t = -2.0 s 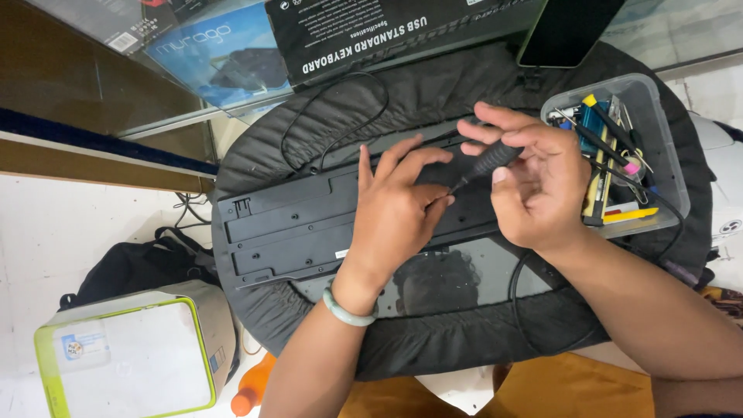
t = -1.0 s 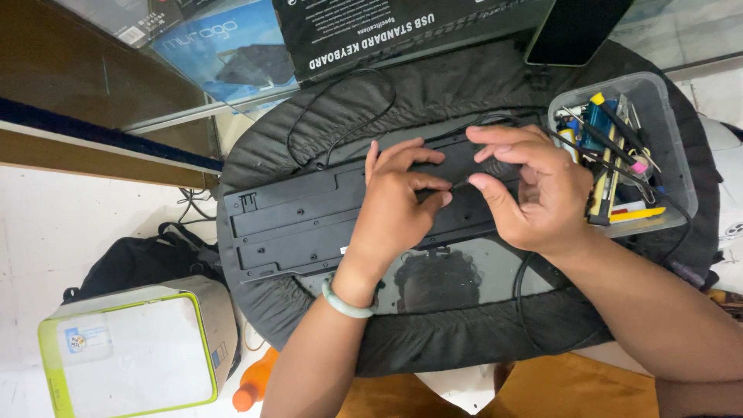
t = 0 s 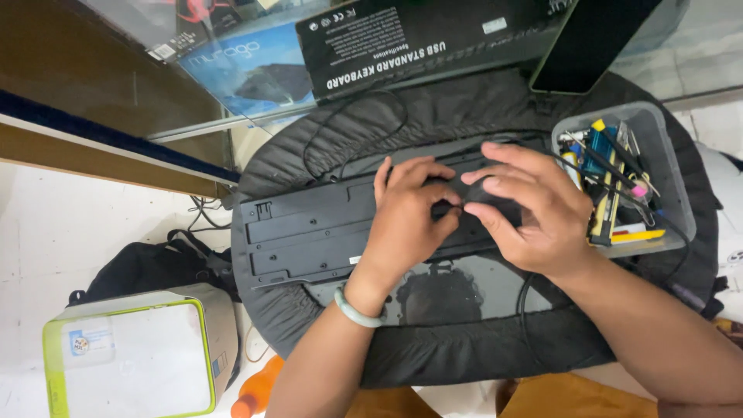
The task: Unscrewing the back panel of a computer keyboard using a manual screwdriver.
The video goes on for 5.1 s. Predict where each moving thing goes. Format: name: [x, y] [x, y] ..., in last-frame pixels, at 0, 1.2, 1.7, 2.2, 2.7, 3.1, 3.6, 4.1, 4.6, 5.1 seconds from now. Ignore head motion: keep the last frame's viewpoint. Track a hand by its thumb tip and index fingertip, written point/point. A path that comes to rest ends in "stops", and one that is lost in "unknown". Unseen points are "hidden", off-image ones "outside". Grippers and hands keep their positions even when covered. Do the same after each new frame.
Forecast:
black screwdriver: [490, 193] [483, 191] [502, 188] [537, 184] [481, 209] [467, 229] [462, 235] [458, 237] [453, 241] [453, 242]
left hand: [458, 211]/[458, 207] [462, 208]/[458, 204] [461, 203]/[453, 201] [450, 281]/[446, 292] [406, 229]/[425, 213] [405, 220]/[428, 211] [407, 224]/[434, 220] [410, 238]/[432, 221] [423, 258]/[432, 226] [421, 258]/[436, 228]
right hand: [472, 204]/[489, 183] [470, 200]/[490, 183] [487, 196]/[518, 172] [534, 190]/[582, 174] [480, 224]/[504, 196] [467, 242]/[482, 217] [459, 251]/[473, 225] [453, 249]/[462, 228] [452, 253]/[456, 236] [445, 256]/[457, 242]

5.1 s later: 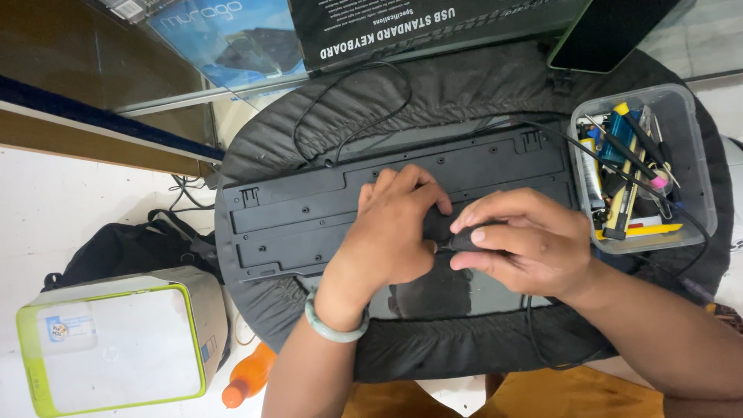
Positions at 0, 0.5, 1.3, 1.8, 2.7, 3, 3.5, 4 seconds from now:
black screwdriver: [464, 239] [468, 242] [476, 240] [478, 236] [638, 154] [650, 145] [631, 126] [618, 119]
left hand: [424, 251]/[442, 219] [421, 247]/[441, 222] [422, 247]/[441, 219] [426, 254]/[440, 246] [484, 265]/[478, 271] [494, 271]/[486, 281] [489, 245]/[464, 151] [479, 258]/[461, 148]
right hand: [455, 253]/[470, 241] [453, 274]/[469, 259] [457, 266]/[481, 245] [487, 243]/[492, 239] [656, 169]/[723, 160] [660, 139]/[702, 125] [639, 115]/[681, 83] [625, 114]/[672, 102]

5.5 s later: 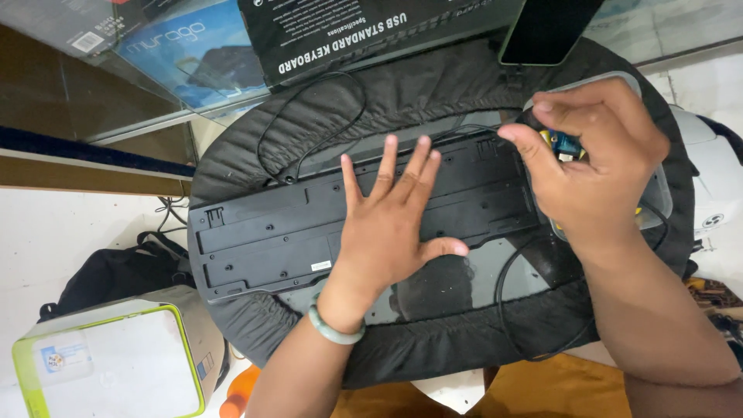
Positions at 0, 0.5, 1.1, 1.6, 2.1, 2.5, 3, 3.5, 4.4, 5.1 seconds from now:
black screwdriver: [526, 122] [537, 122] [535, 122] [544, 113] [534, 115] [544, 114] [542, 110] [542, 107] [548, 103] hidden
right hand: [500, 127]/[543, 118] [507, 132]/[541, 120] [507, 123]/[539, 112] [515, 122]/[551, 109] [505, 127]/[538, 116] [514, 109]/[562, 101] [546, 101]/[572, 96] [545, 92]/[578, 91] [537, 109]/[565, 92] [577, 112]/[558, 100]

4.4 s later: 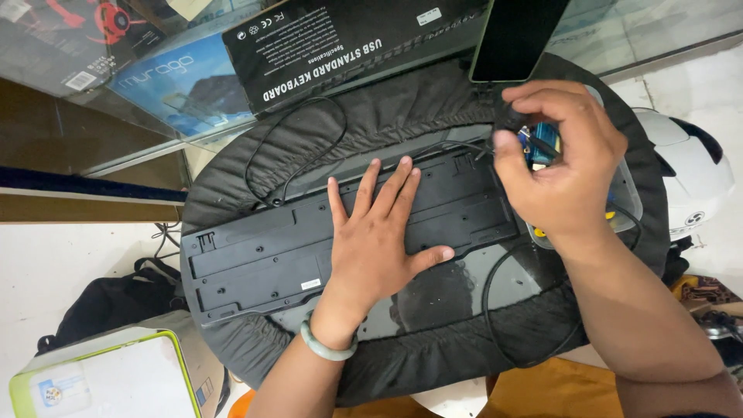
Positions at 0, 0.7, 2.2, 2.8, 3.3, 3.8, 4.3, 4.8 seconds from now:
black screwdriver: [506, 120] hidden hidden hidden [518, 139] [491, 131] [486, 136] [483, 139]
black computer keyboard: [347, 233] [347, 233] [347, 233] [347, 234] [343, 236] [329, 225] stops
left hand: [453, 252]/[416, 170] [453, 251]/[415, 169] [418, 218]/[414, 172] [415, 258]/[412, 176] [405, 280]/[405, 176] [391, 263]/[382, 166] [422, 218]/[410, 178] [421, 218]/[419, 187]
right hand: [497, 125]/[520, 108] [535, 126]/[517, 115] [448, 258]/[441, 269] [444, 245]/[418, 249] [522, 135]/[557, 124] [476, 140]/[499, 100] [469, 141]/[481, 113] [465, 142]/[479, 116]

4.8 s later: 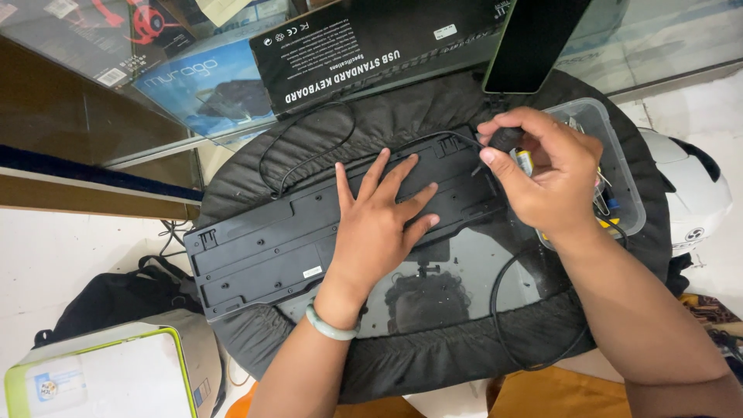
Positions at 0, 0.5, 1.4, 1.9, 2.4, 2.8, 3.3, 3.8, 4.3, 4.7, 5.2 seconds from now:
black screwdriver: [500, 143] [502, 151] [500, 163] [501, 147] [503, 149] [513, 141] [508, 155] [496, 161] [494, 166] [493, 170] hidden
left hand: [435, 219]/[434, 189] [436, 218]/[435, 193] [434, 216]/[436, 190] [434, 217]/[435, 192] [433, 216]/[435, 190] [433, 215]/[434, 193] [442, 216]/[460, 180] [446, 220]/[457, 179] [448, 224]/[454, 186] [453, 221]/[455, 179] [451, 222]/[454, 179]
right hand: [483, 145]/[497, 122] [479, 149]/[498, 132] [454, 185]/[463, 159] [482, 148]/[510, 148] [473, 159]/[506, 145] [517, 136]/[529, 134] [474, 158]/[500, 135] [486, 164]/[534, 178] [488, 164]/[499, 176] [501, 180]/[528, 165] [483, 183]/[513, 173]

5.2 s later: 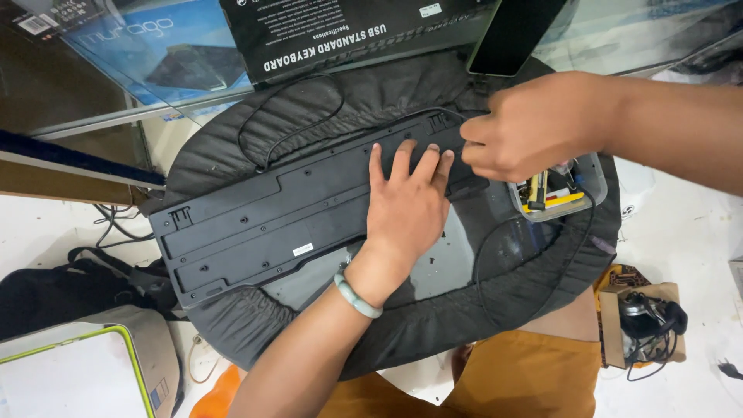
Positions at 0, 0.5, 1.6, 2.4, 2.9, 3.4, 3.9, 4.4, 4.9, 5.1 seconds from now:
right hand: [478, 156]/[506, 147] [502, 138]/[493, 149] [506, 148]/[533, 148] [504, 149]/[529, 147] [504, 150]/[529, 148] [498, 142]/[521, 150] [487, 144]/[513, 152] [495, 139]/[513, 153] [489, 137]/[498, 152] [482, 135]/[498, 149]

